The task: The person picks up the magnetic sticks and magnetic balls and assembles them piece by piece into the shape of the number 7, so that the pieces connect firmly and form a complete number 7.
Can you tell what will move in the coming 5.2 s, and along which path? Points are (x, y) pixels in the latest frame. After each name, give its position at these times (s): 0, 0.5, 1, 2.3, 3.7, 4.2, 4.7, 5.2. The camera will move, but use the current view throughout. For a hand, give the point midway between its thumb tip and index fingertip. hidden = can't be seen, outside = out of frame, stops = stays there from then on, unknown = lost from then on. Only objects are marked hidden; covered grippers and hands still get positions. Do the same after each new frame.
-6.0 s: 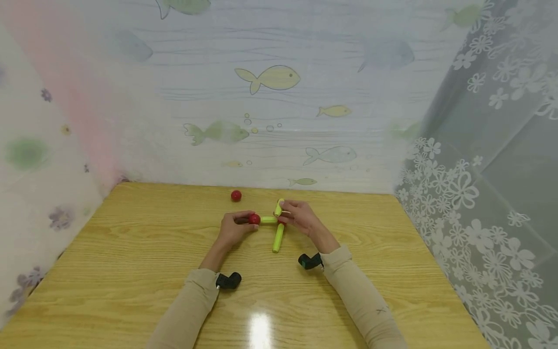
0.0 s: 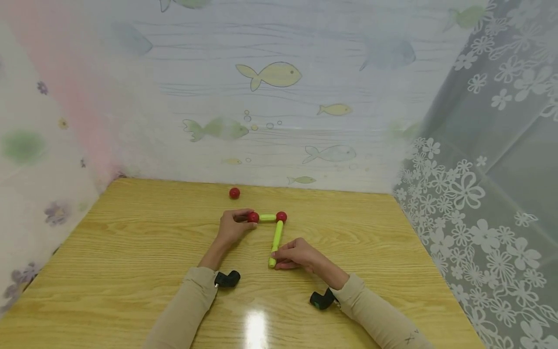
long yellow-green magnetic stick: (277, 236) (283, 243) (288, 237) stops
left hand: (252, 217) (255, 224) (257, 217) (253, 214) (229, 202) (230, 189) (233, 191) (232, 194)

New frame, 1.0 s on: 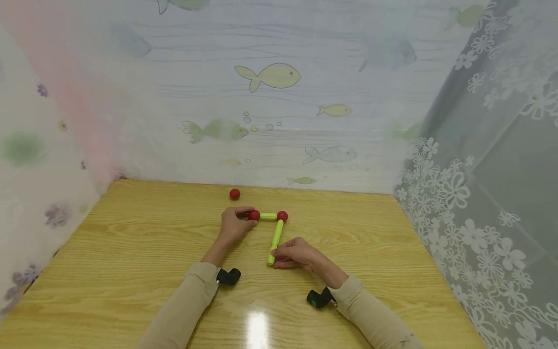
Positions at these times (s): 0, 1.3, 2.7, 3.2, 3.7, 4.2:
left hand: (253, 215) (250, 212) (229, 201) (230, 190) (233, 191) (232, 194)

